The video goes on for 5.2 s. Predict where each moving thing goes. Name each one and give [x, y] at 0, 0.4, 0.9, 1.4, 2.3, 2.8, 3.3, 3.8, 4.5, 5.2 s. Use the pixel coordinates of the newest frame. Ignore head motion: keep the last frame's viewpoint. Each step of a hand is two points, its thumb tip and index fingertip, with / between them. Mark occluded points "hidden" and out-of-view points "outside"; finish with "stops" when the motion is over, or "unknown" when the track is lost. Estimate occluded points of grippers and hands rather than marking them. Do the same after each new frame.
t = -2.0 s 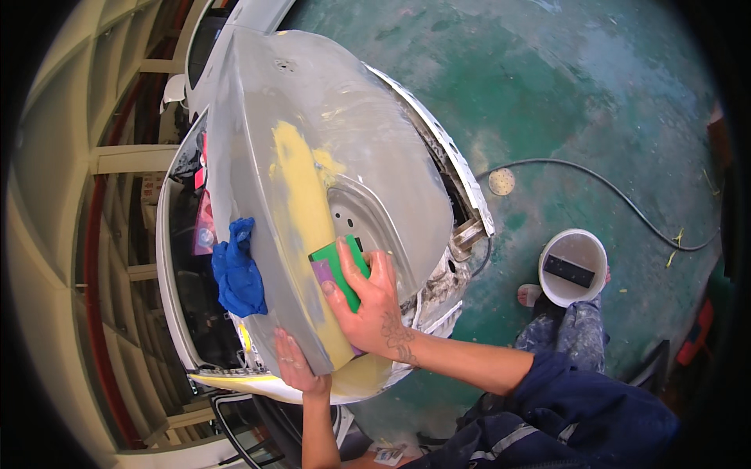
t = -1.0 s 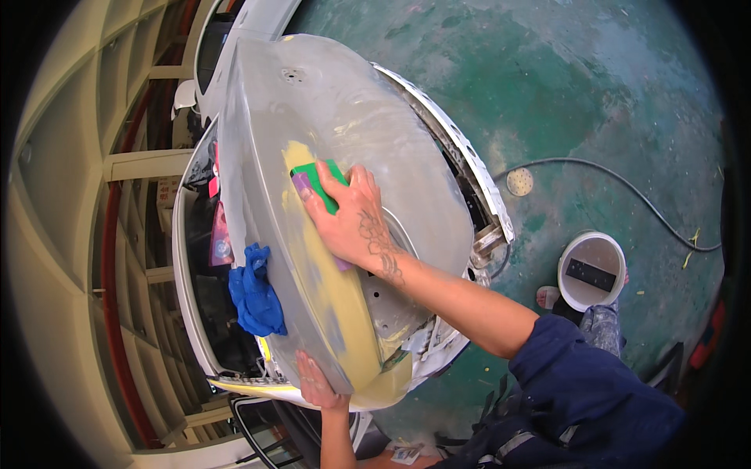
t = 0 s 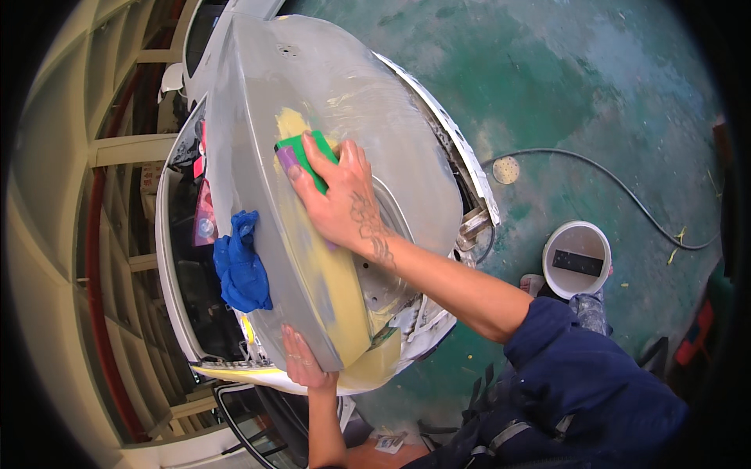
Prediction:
green sanding block with purple sandpaper: [310, 170] [312, 183] [343, 270] [349, 317] [338, 225] [370, 350] [340, 261] [511, 242] [617, 342] [630, 333]
blue cloth: [241, 266] [241, 266] [241, 266] [241, 266] [241, 266] [241, 266] [241, 266] [244, 248] [242, 101] [332, 347]
left hand: [326, 341]/[295, 331] [320, 339]/[294, 328] [315, 338]/[299, 323] [318, 337]/[302, 320] [317, 337]/[302, 317] [314, 335]/[299, 321] [316, 339]/[294, 324] [244, 241]/[233, 231] [300, 120]/[304, 110] [382, 342]/[380, 339]
right hand: [297, 178]/[311, 137] [301, 197]/[318, 153] [328, 280]/[345, 229] [331, 326]/[348, 281] [316, 232]/[340, 178] [357, 366]/[370, 324] [324, 269]/[343, 220] [512, 222]/[501, 212] [624, 327]/[626, 320] [635, 318]/[637, 311]

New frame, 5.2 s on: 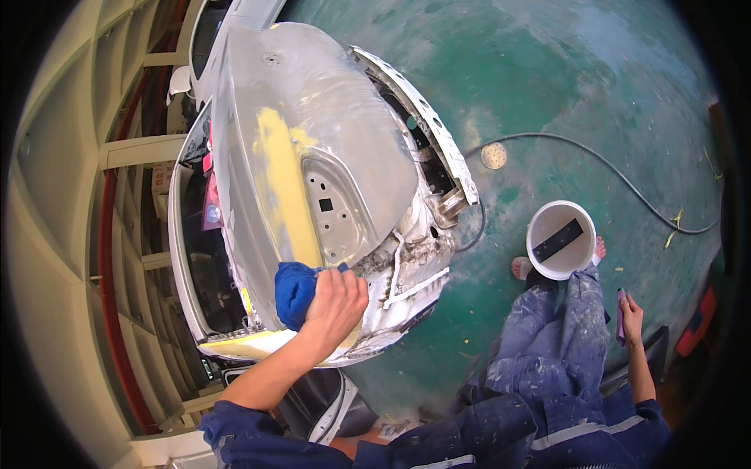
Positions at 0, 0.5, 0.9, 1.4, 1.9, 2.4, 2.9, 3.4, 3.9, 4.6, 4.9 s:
green sanding block with purple sandpaper: [621, 317] [638, 283] [578, 260] [339, 283] [329, 296] [314, 270] [365, 320] [397, 307] [418, 296] [375, 310] [354, 291]
blue cloth: [299, 293] [426, 314] [552, 247] [549, 223] stops
left hand: [347, 296]/[345, 294] [445, 307]/[440, 299] [546, 264]/[544, 259] [322, 335]/[324, 318] [301, 328]/[313, 315] [304, 333]/[320, 325] [301, 263]/[292, 225] [388, 364]/[378, 319] [393, 320]/[411, 296] [353, 327]/[337, 302] [295, 327]/[301, 303]
right hand: [625, 300]/[628, 294] [641, 268]/[643, 257] [575, 249]/[574, 223] [335, 305]/[334, 256] [314, 310]/[321, 266] [299, 294]/[312, 245] [353, 343]/[363, 295] [387, 323]/[399, 279] [412, 324]/[414, 278] [364, 331]/[370, 286] [340, 311]/[354, 265]

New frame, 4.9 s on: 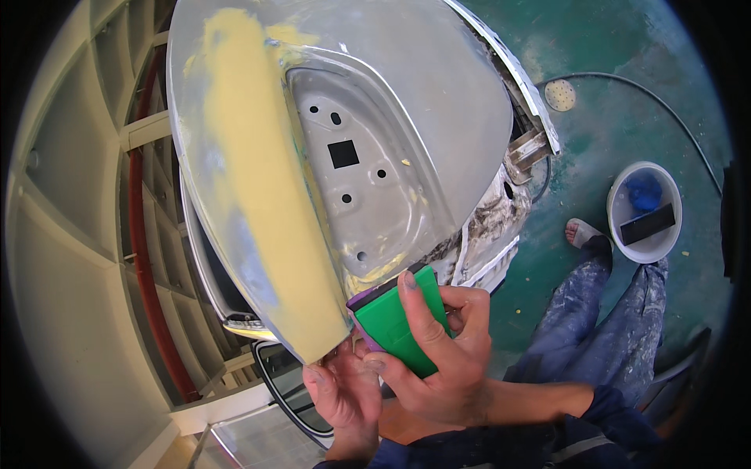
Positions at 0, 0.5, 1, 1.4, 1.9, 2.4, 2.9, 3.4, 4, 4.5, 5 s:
green sanding block with purple sandpaper: [401, 325] [386, 323] [386, 316] [389, 322] [393, 324] [396, 319] [399, 258] [463, 298] [556, 302] [602, 326] [653, 307]
left hand: [303, 374]/[314, 324] [311, 376]/[324, 328] [319, 371]/[336, 332] [313, 372]/[331, 328] [307, 373]/[325, 317] [311, 374]/[336, 324] [324, 361]/[344, 321] [376, 359]/[358, 325] [453, 349]/[430, 321] [387, 304]/[396, 298] [385, 305]/[394, 294]
right hand: [376, 354]/[403, 279] [363, 333]/[389, 268] [365, 335]/[392, 269] [369, 341]/[389, 274] [372, 340]/[388, 273] [378, 338]/[392, 271] [386, 302]/[393, 224] [455, 310]/[473, 215] [529, 348]/[553, 251] [597, 339]/[596, 277] [656, 309]/[645, 267]

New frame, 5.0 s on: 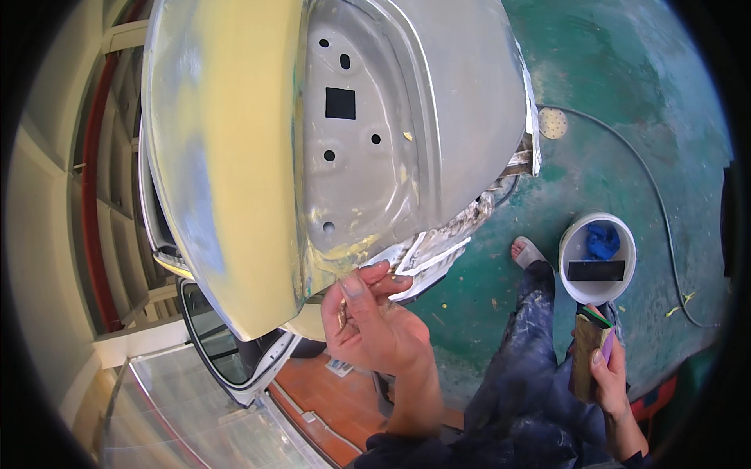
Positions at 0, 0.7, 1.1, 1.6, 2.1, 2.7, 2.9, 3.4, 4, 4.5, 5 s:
green sanding block with purple sandpaper: [591, 349] [599, 357] [599, 364] [612, 364] [629, 369] [633, 366] [635, 367] [645, 371] [655, 392] hidden hidden
left hand: [341, 283]/[351, 272] [335, 280]/[346, 272] [335, 267]/[353, 268] [349, 263]/[365, 264] [344, 260]/[366, 261] [342, 265]/[367, 271] [342, 258]/[369, 268] [351, 260]/[371, 258] [365, 248]/[382, 258] [363, 234]/[394, 239] [378, 210]/[408, 213]
right hand: [595, 353]/[592, 310] [603, 360]/[599, 317] [603, 364]/[600, 319] [621, 364]/[616, 319] [636, 368]/[631, 323] [643, 362]/[634, 317] [645, 362]/[635, 317] [657, 366]/[647, 319] [670, 387]/[666, 331] unknown

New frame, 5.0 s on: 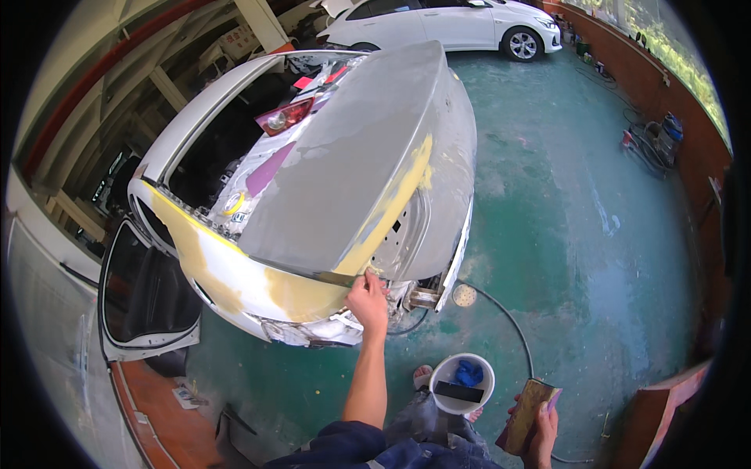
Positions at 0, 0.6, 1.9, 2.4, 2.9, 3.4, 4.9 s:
green sanding block with purple sandpaper: [528, 417] [535, 392] [587, 325] [591, 315] [589, 315] [587, 318] [592, 326]
left hand: [367, 271]/[375, 281] [375, 266]/[382, 276] [358, 279]/[361, 288] [361, 277]/[363, 290] [366, 281]/[365, 288] [373, 283]/[371, 286] [350, 284]/[356, 299]
right hand: [542, 410]/[531, 400] [547, 399]/[533, 390] [594, 303]/[576, 313] [598, 289]/[577, 302] [594, 290]/[574, 303] [594, 293]/[574, 306] [601, 309]/[586, 319]

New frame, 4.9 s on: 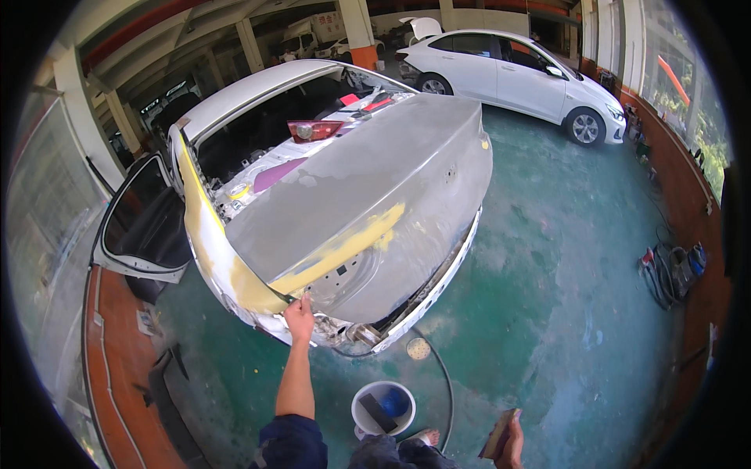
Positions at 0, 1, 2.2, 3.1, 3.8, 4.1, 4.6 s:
green sanding block with purple sandpaper: [500, 435] [544, 442] [504, 320] [507, 278] [495, 166] [468, 133] [472, 126]
blue cloth: [395, 402] [395, 402] [395, 402] [475, 301] [321, 100] [390, 142] [368, 141]
left hand: [306, 295]/[306, 310] [287, 291]/[296, 300] [481, 306]/[482, 320] [473, 284]/[479, 289] [453, 57]/[449, 45] [464, 114]/[462, 98] [461, 114]/[456, 104]
right hand: [516, 425]/[499, 426] [565, 433]/[558, 431] [492, 304]/[497, 314] [493, 265]/[486, 273] [495, 155]/[493, 158] [468, 128]/[473, 132] [469, 120]/[474, 124]

